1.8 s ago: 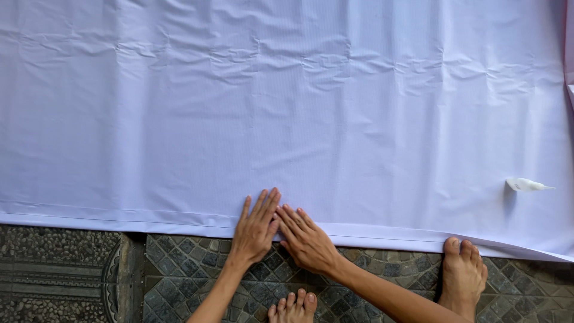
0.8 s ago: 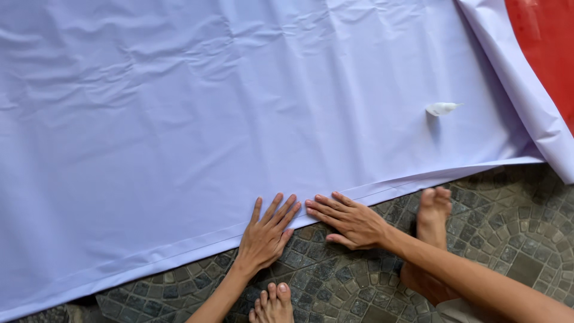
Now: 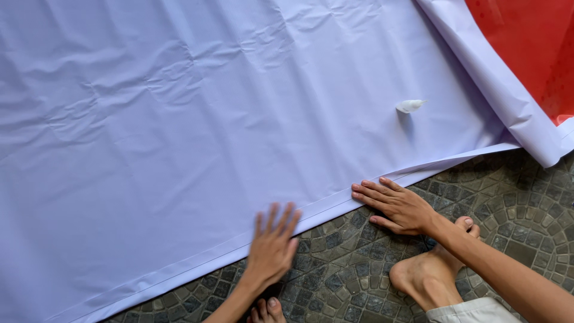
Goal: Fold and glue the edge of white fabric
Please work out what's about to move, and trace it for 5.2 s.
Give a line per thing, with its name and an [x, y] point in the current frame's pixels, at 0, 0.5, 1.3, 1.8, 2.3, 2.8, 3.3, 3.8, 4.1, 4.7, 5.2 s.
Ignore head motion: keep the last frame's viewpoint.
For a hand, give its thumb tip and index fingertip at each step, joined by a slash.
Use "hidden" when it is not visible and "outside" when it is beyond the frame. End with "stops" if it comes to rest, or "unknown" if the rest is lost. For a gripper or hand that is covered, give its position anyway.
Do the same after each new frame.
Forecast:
small white glue bottle: [409, 107] [409, 107] [409, 107] [409, 107] [409, 107] [409, 107] [409, 107] [409, 107] [409, 107] [408, 109] [404, 120]
left hand: [302, 244]/[297, 214] [294, 259]/[297, 231] [175, 306]/[166, 277] [247, 280]/[241, 247] [355, 230]/[357, 199] [344, 224]/[335, 208] [279, 233]/[275, 232] [339, 214]/[339, 207] [298, 225]/[296, 223] [177, 274]/[165, 251] [303, 232]/[305, 204]
right hand: [371, 225]/[354, 199] [369, 226]/[352, 200] [367, 226]/[351, 201] [367, 226]/[351, 200] [368, 227]/[356, 197] [360, 216]/[353, 198] [301, 227]/[299, 220] [352, 202]/[350, 200] [405, 159]/[419, 142] [400, 115]/[405, 111] [397, 125]/[403, 118]

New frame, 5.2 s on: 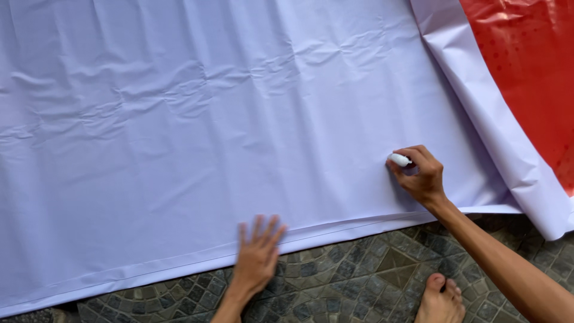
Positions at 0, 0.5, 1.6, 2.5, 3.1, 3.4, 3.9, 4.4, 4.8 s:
large white and red banner fabric: [233, 130] [233, 130] [275, 111] [276, 111] [291, 109] [314, 89] [369, 49] [410, 41] [437, 35]
left hand: [280, 253]/[285, 227] [367, 231]/[383, 212] [399, 211]/[402, 205] [412, 209]/[401, 208] [471, 205]/[467, 198] [472, 205]/[471, 198] [471, 199]/[468, 198] [460, 199]/[462, 197] [470, 200]/[462, 197]
right hand: [391, 165]/[397, 159] [434, 203]/[440, 172] [408, 213]/[412, 210] [525, 165]/[540, 143] [494, 183]/[528, 153] [526, 175]/[542, 162] outside outside outside

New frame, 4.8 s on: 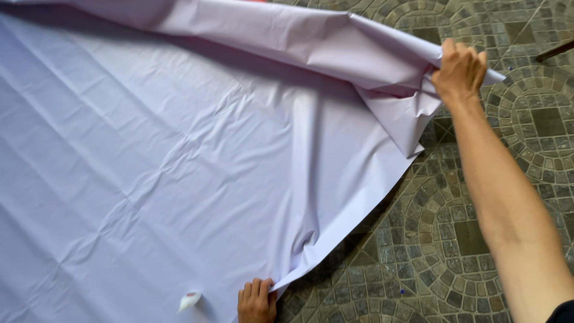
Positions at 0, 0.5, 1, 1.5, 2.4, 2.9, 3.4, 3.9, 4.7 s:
large white and red banner fabric: [188, 166] [189, 166] [182, 173] [181, 178] [153, 224] [150, 252] [151, 251] [143, 253] [143, 253]
left hand: [276, 291]/[273, 289] [297, 278]/[292, 272] [308, 263]/[307, 251] [314, 261]/[304, 264] [260, 310]/[268, 284] outside/[256, 305] outside/[255, 305] outside/[256, 302] outside/[250, 307]
right hand: [444, 69]/[448, 57] [436, 81]/[448, 51] [329, 262]/[316, 239] [343, 227]/[348, 223] [316, 258]/[308, 249] [286, 282]/[283, 269] [301, 263]/[297, 240] [274, 322]/[262, 294] [292, 274]/[281, 247]

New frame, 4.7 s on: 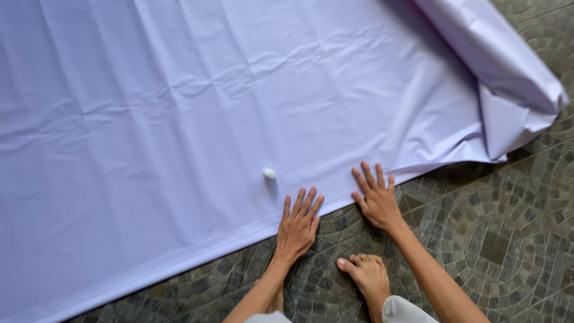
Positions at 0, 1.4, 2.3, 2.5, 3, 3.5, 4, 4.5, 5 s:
large white and red banner fabric: [242, 112] [278, 79] [318, 73] [322, 74] [327, 73] [344, 67] [338, 66] [336, 72] [354, 67]
left hand: [319, 220]/[325, 199] [382, 175]/[397, 162] [431, 161]/[431, 140] [430, 163]/[433, 140] stops
right hand: [352, 198]/[353, 174] [418, 170]/[415, 148] [512, 150]/[503, 162] [520, 134]/[515, 141] [544, 118]/[561, 119] outside outside [559, 120]/[573, 133] [547, 115]/[572, 113]

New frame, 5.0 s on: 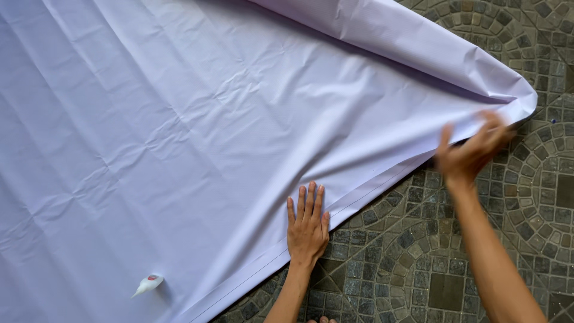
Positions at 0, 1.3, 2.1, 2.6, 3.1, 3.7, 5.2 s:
large white and red banner fabric: [195, 145] [204, 146] [209, 148] [191, 153] stops
left hand: [328, 217]/[322, 193] [359, 214]/[362, 189] [373, 231]/[374, 203] [360, 240]/[359, 210] [330, 254]/[331, 228] [346, 213]/[351, 189] [250, 284]/[248, 259]
right hand: [453, 127]/[480, 121] [367, 177]/[375, 166] [360, 217]/[349, 190] [394, 176]/[388, 151] [395, 175]/[390, 149] [372, 190]/[375, 158] [268, 283]/[247, 262]

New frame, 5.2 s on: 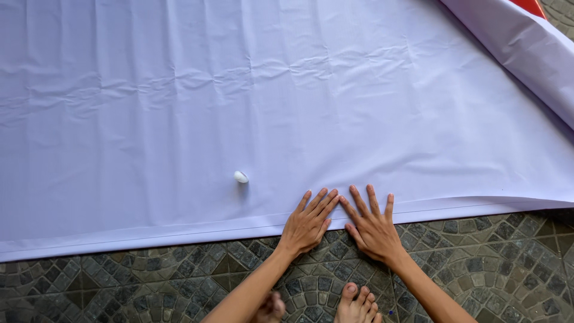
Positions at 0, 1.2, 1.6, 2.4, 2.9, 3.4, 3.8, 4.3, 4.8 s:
small white glue bottle: [240, 178] [240, 178] [240, 178] [240, 178] [240, 178] [240, 178] [240, 178] [238, 218] [227, 224]
large white and red banner fabric: [260, 112] [261, 101] [258, 101] [260, 98] [260, 104] [254, 107] [251, 111] [240, 120] [242, 122]
left hand: [331, 223]/[341, 201] [285, 230]/[278, 220] [289, 226]/[280, 219] [294, 223]/[283, 218] [300, 222]/[293, 216] [223, 239]/[218, 234] [212, 236]/[211, 236] [207, 237]/[209, 237] [206, 235]/[207, 237]
right hand: [346, 230]/[340, 203] [347, 229]/[339, 203] [345, 226]/[339, 201] [330, 225]/[336, 195] [302, 227]/[304, 197] [292, 231]/[290, 222] [242, 196]/[242, 172] [242, 226]/[236, 217] [229, 232]/[227, 226]

